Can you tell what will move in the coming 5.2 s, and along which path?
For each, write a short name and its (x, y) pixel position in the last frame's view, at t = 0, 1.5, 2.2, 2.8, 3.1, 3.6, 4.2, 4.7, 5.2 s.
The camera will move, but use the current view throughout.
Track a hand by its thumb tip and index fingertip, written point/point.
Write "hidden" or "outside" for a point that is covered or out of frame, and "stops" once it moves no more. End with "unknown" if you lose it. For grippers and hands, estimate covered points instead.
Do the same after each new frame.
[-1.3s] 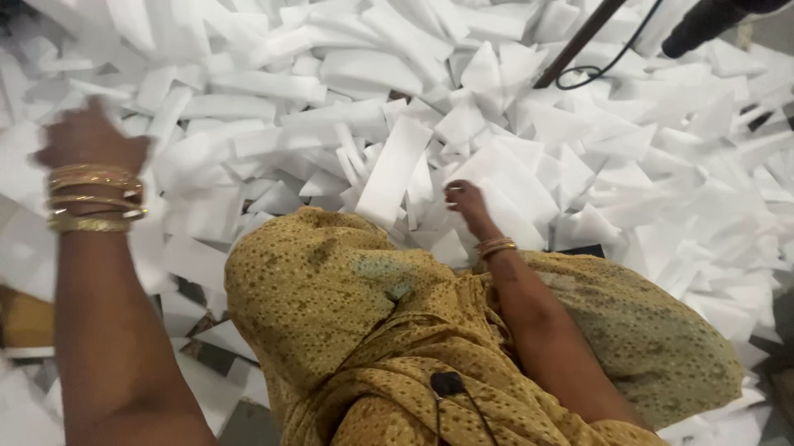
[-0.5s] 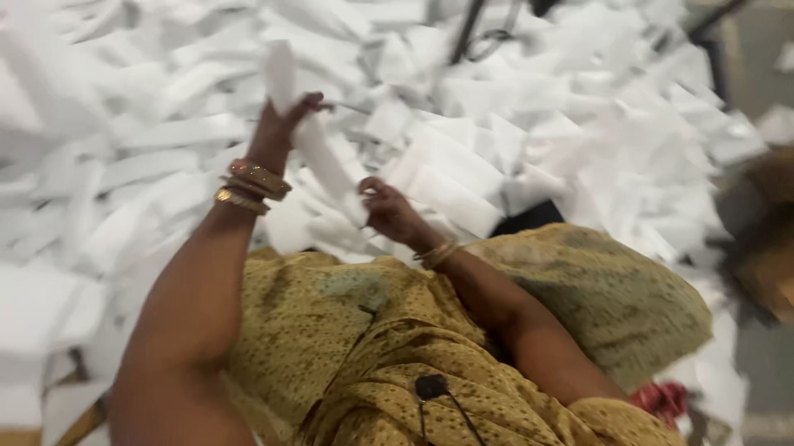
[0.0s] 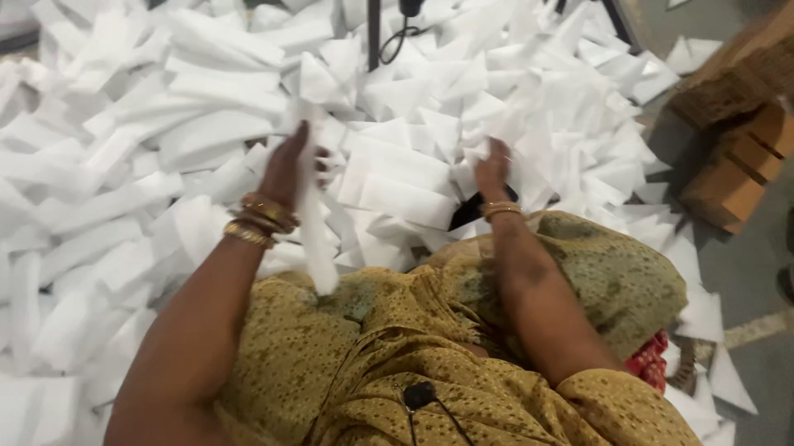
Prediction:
white foam strip: (313, 204) (375, 217) (405, 164) (393, 164) (374, 191) (333, 158) (278, 173) (323, 188) (349, 179)
white foam triangle: hidden (398, 187) (434, 129) (422, 132) (398, 161) (355, 151) (317, 203) (348, 217) (365, 211)
left hand: (305, 121)/(325, 143) (361, 134)/(368, 125) (385, 75)/(398, 69) (377, 83)/(384, 73) (357, 102)/(356, 94) (329, 119)/(325, 100) (287, 128)/(286, 116) (345, 144)/(339, 122) (356, 147)/(352, 103)
right hand: (473, 155)/(479, 133) (403, 169)/(399, 134) (428, 100)/(419, 71) (419, 105)/(415, 73) (393, 137)/(387, 104) (384, 143)/(376, 120) (453, 145)/(465, 127) (516, 172)/(535, 174) (424, 165)/(422, 122)

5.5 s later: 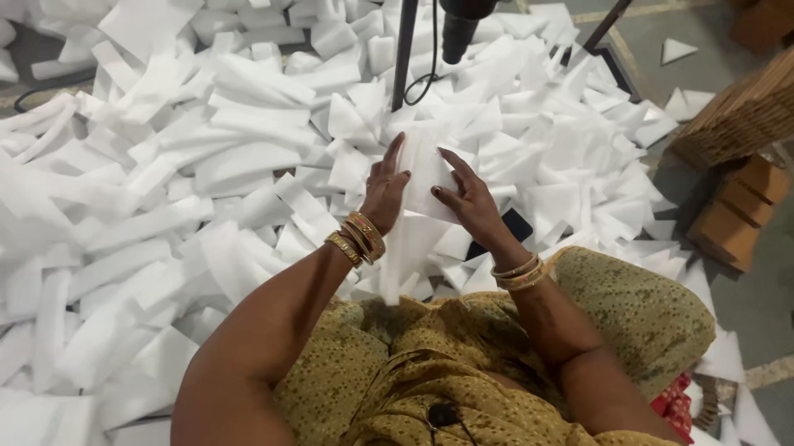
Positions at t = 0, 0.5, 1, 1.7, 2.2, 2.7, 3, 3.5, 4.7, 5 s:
white foam strip: (396, 223) (406, 224) (435, 144) (404, 216) (391, 225) (412, 255) (459, 196) (465, 195) (453, 186) (433, 123)
white foam triangle: (419, 237) (430, 236) (463, 171) (428, 228) (419, 243) (438, 268) (429, 193) (429, 219) (417, 180) (397, 114)
white foam triangle: (429, 188) (436, 189) (461, 111) (426, 179) (423, 193) (430, 201) (463, 149) (441, 167) hidden hidden
left hand: (406, 177)/(398, 135) (413, 176)/(405, 136) (422, 77)/(424, 61) (395, 160)/(384, 130) (394, 177)/(385, 144) (425, 213)/(434, 204) (393, 172)/(404, 177) (416, 206)/(396, 160) (422, 149)/(420, 114) (405, 77)/(404, 44)
right hand: (430, 190)/(437, 150) (439, 185)/(440, 148) (462, 91)/(456, 65) (427, 169)/(417, 137) (431, 175)/(419, 149) (468, 199)/(442, 175) (515, 155)/(501, 149) (498, 152)/(486, 137) (454, 114)/(435, 106) (438, 51)/(420, 53)

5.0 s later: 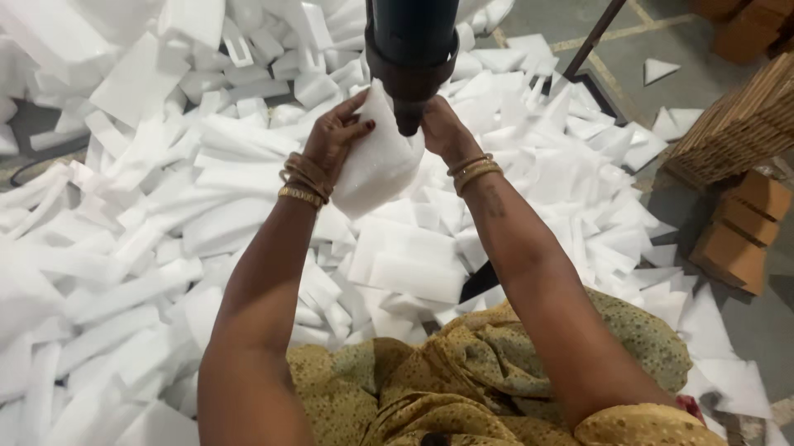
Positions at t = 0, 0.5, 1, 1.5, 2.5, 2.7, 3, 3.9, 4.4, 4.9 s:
white foam strip: (409, 167) (426, 237) (414, 277) (398, 265) (416, 261) (421, 266) (425, 263) (433, 203) (418, 278) (403, 282)
white foam triangle: (372, 161) (394, 231) (380, 274) (365, 262) (385, 261) (389, 268) (394, 267) (398, 201) (389, 269) (373, 272)
left hand: (375, 128)/(373, 94) (396, 210)/(392, 174) (384, 254)/(382, 212) (364, 249)/(349, 191) (386, 250)/(376, 208) (393, 255)/(384, 209) (397, 251)/(389, 207) (401, 169)/(399, 133) (394, 248)/(391, 204) (377, 239)/(387, 210)
right hand: (408, 96)/(391, 99) (414, 175)/(397, 155) (402, 222)/(388, 195) (400, 245)/(389, 211) (415, 221)/(406, 204) (418, 221)/(406, 206) (421, 216)/(409, 207) (436, 140)/(416, 136) (416, 215)/(404, 185) (402, 227)/(391, 197)

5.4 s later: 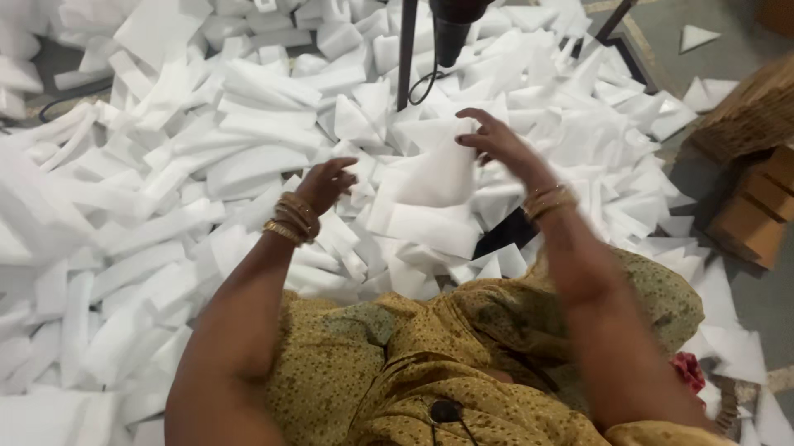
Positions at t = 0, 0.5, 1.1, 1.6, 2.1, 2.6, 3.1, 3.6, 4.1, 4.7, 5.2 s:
white foam strip: (309, 205) (309, 205) (309, 205) (309, 205) (309, 205) (314, 196) (399, 171) (385, 178) (374, 196) (386, 207) (409, 211)
white foam triangle: hidden hidden hidden hidden hidden hidden (454, 177) (414, 200) (448, 167) (428, 192) (446, 183)
left hand: (354, 180)/(357, 162) (339, 220)/(338, 203) (328, 206)/(301, 192) (346, 237)/(311, 230) (361, 217)/(330, 203) (351, 234)/(332, 211) (383, 203)/(375, 179) (400, 183)/(397, 192) (379, 177)/(373, 171) (385, 178)/(376, 164) (407, 177)/(398, 152)
right hand: (458, 142)/(457, 123) (583, 26)/(606, 4) (492, 212)/(496, 180) (494, 210)/(489, 177) (497, 199)/(489, 178) (477, 159)/(484, 162) (466, 163)/(458, 154) (410, 214)/(406, 184) (452, 168)/(456, 136) (449, 170)/(463, 166) (447, 175)/(437, 144)

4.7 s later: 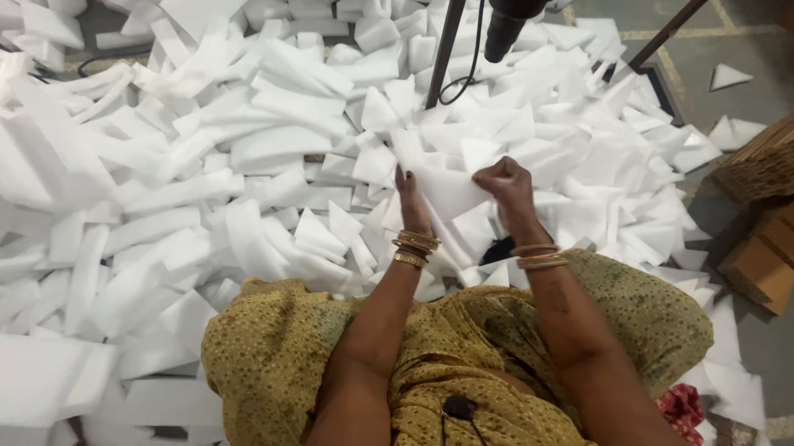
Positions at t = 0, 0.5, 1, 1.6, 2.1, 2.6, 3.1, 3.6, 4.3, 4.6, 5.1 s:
white foam strip: (422, 198) (440, 209) (442, 215) (456, 170) (469, 155) (454, 203) (383, 184) (357, 196) (385, 212) (396, 203) (418, 211)
white foam triangle: (452, 192) (472, 185) (471, 179) (488, 144) (499, 118) (479, 166) (414, 203) (394, 208) (410, 217) (423, 220) (444, 230)
white foam triangle: hidden hidden hidden hidden hidden hidden hidden (478, 152) (451, 152) (422, 173) (445, 186)
left hand: (409, 172)/(401, 158) (433, 174)/(426, 148) (443, 172)/(437, 142) (445, 130)/(447, 106) (468, 104)/(464, 67) (444, 153)/(442, 123) (366, 150)/(385, 140) (353, 168)/(346, 154) (381, 173)/(369, 160) (393, 168)/(378, 144) (415, 180)/(405, 152)
right hand: (476, 173)/(490, 171) (474, 177)/(468, 145) (477, 170)/(473, 140) (488, 126)/(482, 103) (507, 96)/(498, 68) (483, 151)/(479, 116) (435, 202)/(428, 193) (485, 187)/(485, 177) (472, 164)/(479, 155) (448, 176)/(440, 155) (449, 180)/(442, 147)

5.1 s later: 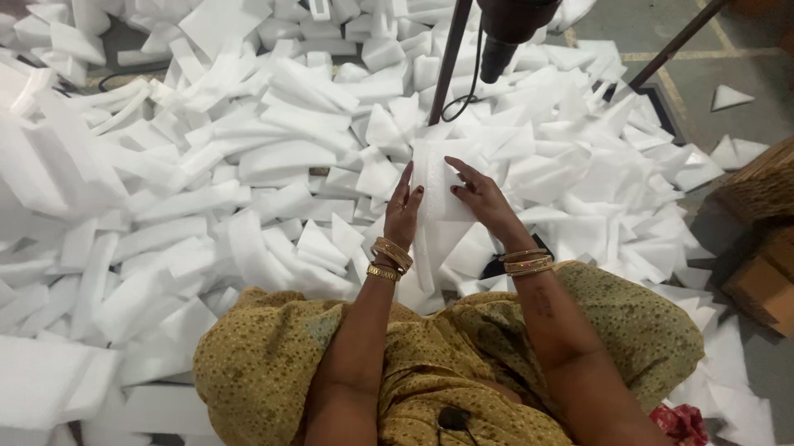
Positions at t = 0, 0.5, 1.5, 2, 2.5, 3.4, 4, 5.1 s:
white foam strip: (422, 221) (433, 215) (434, 226) (425, 225) (449, 235) (484, 207) (492, 227) (480, 163)
white foam triangle: (447, 239) (458, 232) (458, 234) (456, 244) (433, 270) (450, 218) (463, 223) (449, 158)
white foam triangle: (448, 196) (462, 188) (455, 188) (454, 197) (433, 192) (456, 154) hidden hidden
left hand: (420, 190)/(410, 163) (432, 182)/(429, 159) (428, 187)/(425, 158) (428, 191)/(420, 164) (434, 195)/(463, 191) (453, 206)/(443, 166) (466, 218)/(457, 178) (455, 140)/(450, 105)
right hand: (452, 190)/(446, 159) (467, 183)/(465, 152) (462, 178)/(454, 149) (472, 176)/(460, 153) (491, 175)/(468, 153) (499, 156)/(492, 140) (481, 170)/(465, 161) (480, 101)/(465, 90)

